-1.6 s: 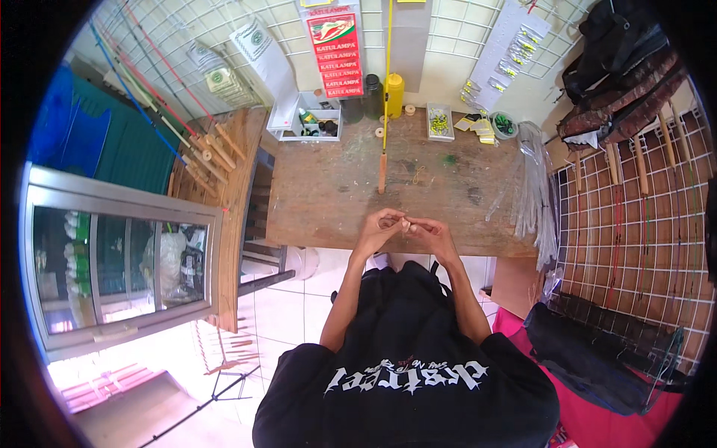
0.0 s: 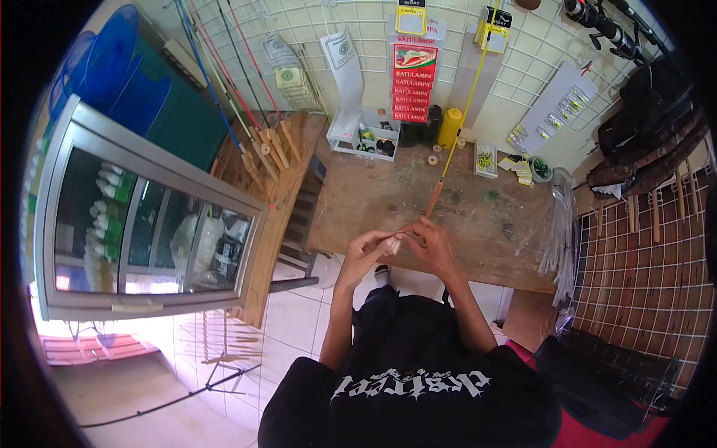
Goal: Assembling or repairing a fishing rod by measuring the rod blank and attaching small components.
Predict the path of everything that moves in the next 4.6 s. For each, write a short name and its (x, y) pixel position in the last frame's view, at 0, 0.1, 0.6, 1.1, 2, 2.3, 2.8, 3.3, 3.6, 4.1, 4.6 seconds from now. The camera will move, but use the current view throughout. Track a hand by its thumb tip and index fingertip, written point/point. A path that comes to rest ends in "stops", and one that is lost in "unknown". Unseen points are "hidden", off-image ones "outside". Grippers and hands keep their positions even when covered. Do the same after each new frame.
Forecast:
small wooden line spool: (392, 244) (390, 241) (399, 232) (407, 222) (423, 226) (416, 224) (378, 206) (398, 203) (425, 226) (413, 214) (410, 217)
left hand: (391, 243)/(395, 236) (384, 237)/(391, 231) (397, 232)/(401, 227) (405, 221)/(403, 216) (419, 224)/(419, 219) (403, 217)/(410, 215) (365, 206)/(375, 205) (399, 205)/(390, 202) (424, 225)/(423, 215) (409, 213)/(406, 208) (403, 214)/(408, 211)
right hand: (404, 237)/(404, 231) (405, 230)/(405, 224) (404, 230)/(406, 224) (418, 237)/(418, 232) (432, 224)/(432, 221) (430, 223)/(429, 221) (436, 224)/(436, 222) (442, 224)/(439, 220) (444, 208)/(443, 204) (423, 234)/(423, 232) (429, 222)/(429, 222)

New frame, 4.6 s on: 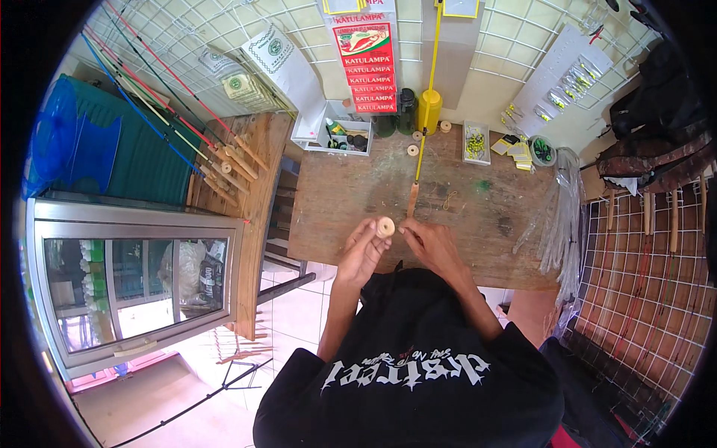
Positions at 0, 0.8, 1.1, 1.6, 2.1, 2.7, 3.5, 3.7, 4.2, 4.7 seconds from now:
small wooden line spool: (384, 227) (381, 220) (395, 232) (377, 217) (383, 235) (397, 232) (405, 240) (407, 235) (408, 228) (406, 225)
left hand: (375, 226)/(382, 220) (372, 221)/(377, 216) (390, 229)/(388, 221) (365, 219)/(368, 213) (370, 229)/(378, 224) (395, 228)/(394, 222) (404, 241)/(405, 232) (405, 240)/(407, 230) (408, 235)/(404, 219) (407, 227)/(406, 216)
right hand: (405, 232)/(407, 231) (404, 235)/(407, 233) (402, 240)/(403, 235) (401, 242)/(399, 235) (404, 238)/(403, 232) (404, 235)/(403, 227) (417, 217)/(424, 194) (412, 229)/(414, 214) stops

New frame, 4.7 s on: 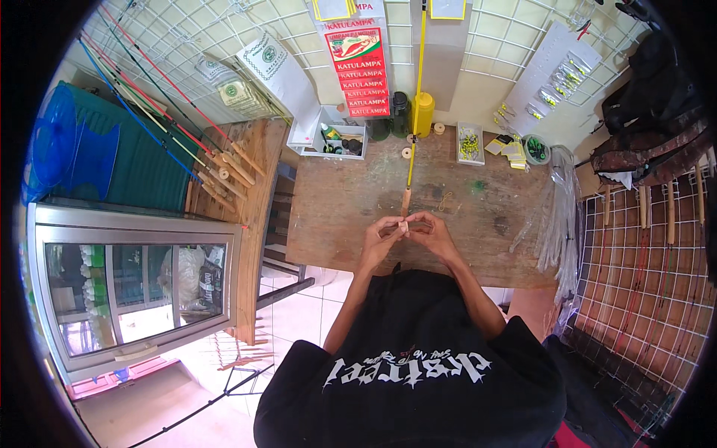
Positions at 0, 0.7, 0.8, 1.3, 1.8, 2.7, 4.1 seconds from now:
small wooden line spool: (403, 227) (402, 219) (402, 220) (402, 212) (405, 210) stops
left hand: (404, 229)/(403, 218) (403, 226)/(402, 213) (404, 225)/(402, 213) (403, 216)/(400, 210) (405, 214)/(402, 206) (408, 206)/(400, 195) (408, 209)/(403, 197)
right hand: (408, 235)/(407, 220) (408, 206)/(405, 190) (408, 205)/(406, 194) (409, 211)/(404, 193) (405, 218)/(407, 191) (442, 205)/(445, 201) (451, 212)/(452, 212)

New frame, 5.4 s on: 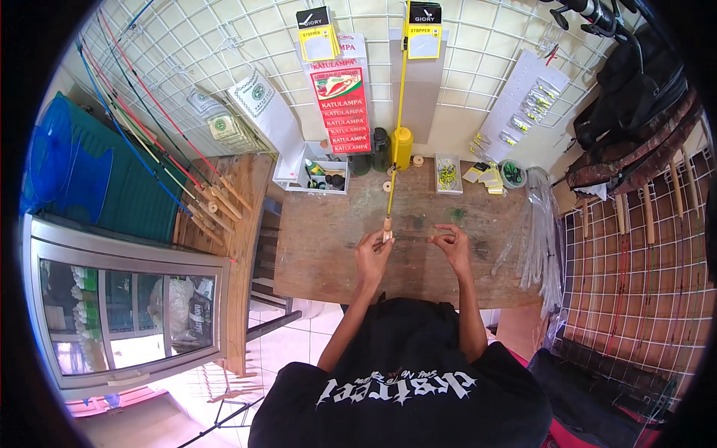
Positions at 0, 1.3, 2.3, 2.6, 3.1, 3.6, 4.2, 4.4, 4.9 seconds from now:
yellow fishing rod with wooden handle: (398, 139) (398, 143) (389, 142) (399, 143) (393, 140) (381, 139) (384, 142) (392, 143) (394, 144)
right hand: (433, 238)/(437, 227) (390, 249)/(393, 226) (385, 247)/(391, 224) (396, 235)/(390, 223) (394, 219)/(382, 218) (395, 224)/(392, 221) (392, 235)/(390, 230) (395, 236)/(394, 230) (393, 241)/(395, 234)

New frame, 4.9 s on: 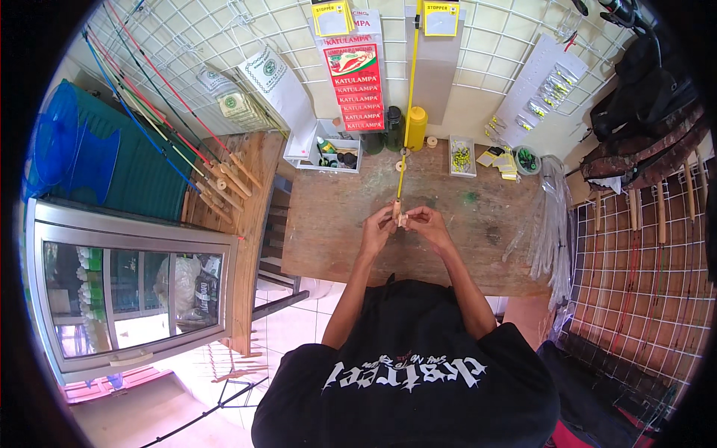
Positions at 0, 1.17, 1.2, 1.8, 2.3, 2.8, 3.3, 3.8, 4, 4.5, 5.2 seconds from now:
yellow fishing rod with wooden handle: (407, 123) (429, 123) (429, 124) (435, 123) (433, 123) (432, 122) (421, 128) (425, 126) (424, 125) (424, 124) (414, 114)
left hand: (395, 221)/(394, 205) (399, 217)/(399, 215) (399, 219)/(399, 217) (408, 228)/(403, 228) (409, 244)/(406, 230) (399, 258)/(399, 247) (411, 228)/(404, 211) (410, 227)/(403, 212) (410, 227)/(402, 211) (410, 227)/(401, 209) (404, 201)/(394, 183)
right hand: (404, 222)/(406, 214) (408, 223)/(411, 207) (408, 223)/(411, 208) (410, 221)/(413, 207) (409, 222)/(411, 206) (410, 221)/(410, 207) (411, 220)/(408, 210) (413, 217)/(408, 203) (413, 215)/(409, 201) (411, 212)/(410, 200) (398, 220)/(398, 211)

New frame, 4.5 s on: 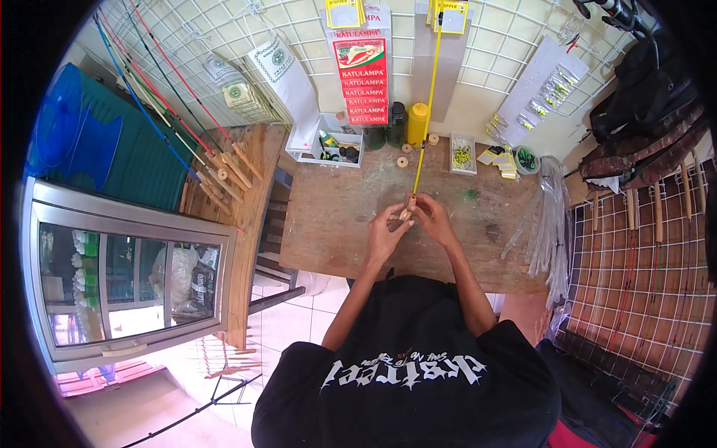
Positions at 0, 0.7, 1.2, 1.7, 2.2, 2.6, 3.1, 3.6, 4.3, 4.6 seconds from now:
yellow fishing rod with wooden handle: (427, 121) (418, 111) (427, 111) (430, 114) (395, 107) (342, 99) (250, 104) (194, 97) (192, 88) (194, 76)
small wooden line spool: (406, 214) (396, 220) (400, 223) (405, 226) (391, 227) hidden hidden hidden hidden hidden
left hand: (411, 222)/(401, 205) (406, 195)/(396, 177) (412, 192)/(408, 184) (412, 196)/(409, 187) (393, 196)/(388, 185) (349, 195)/(344, 185) (270, 192)/(268, 183) (213, 175)/(210, 170) (209, 156)/(206, 151) (214, 149)/(210, 145)
right hand: (412, 208)/(410, 196) (399, 215)/(399, 206) (402, 220)/(404, 209) (406, 226)/(407, 220) (390, 229)/(391, 220) (354, 231)/(355, 219) (285, 211)/(284, 203) (232, 195)/(232, 189) (229, 175)/(229, 167) (228, 172)/(228, 163)

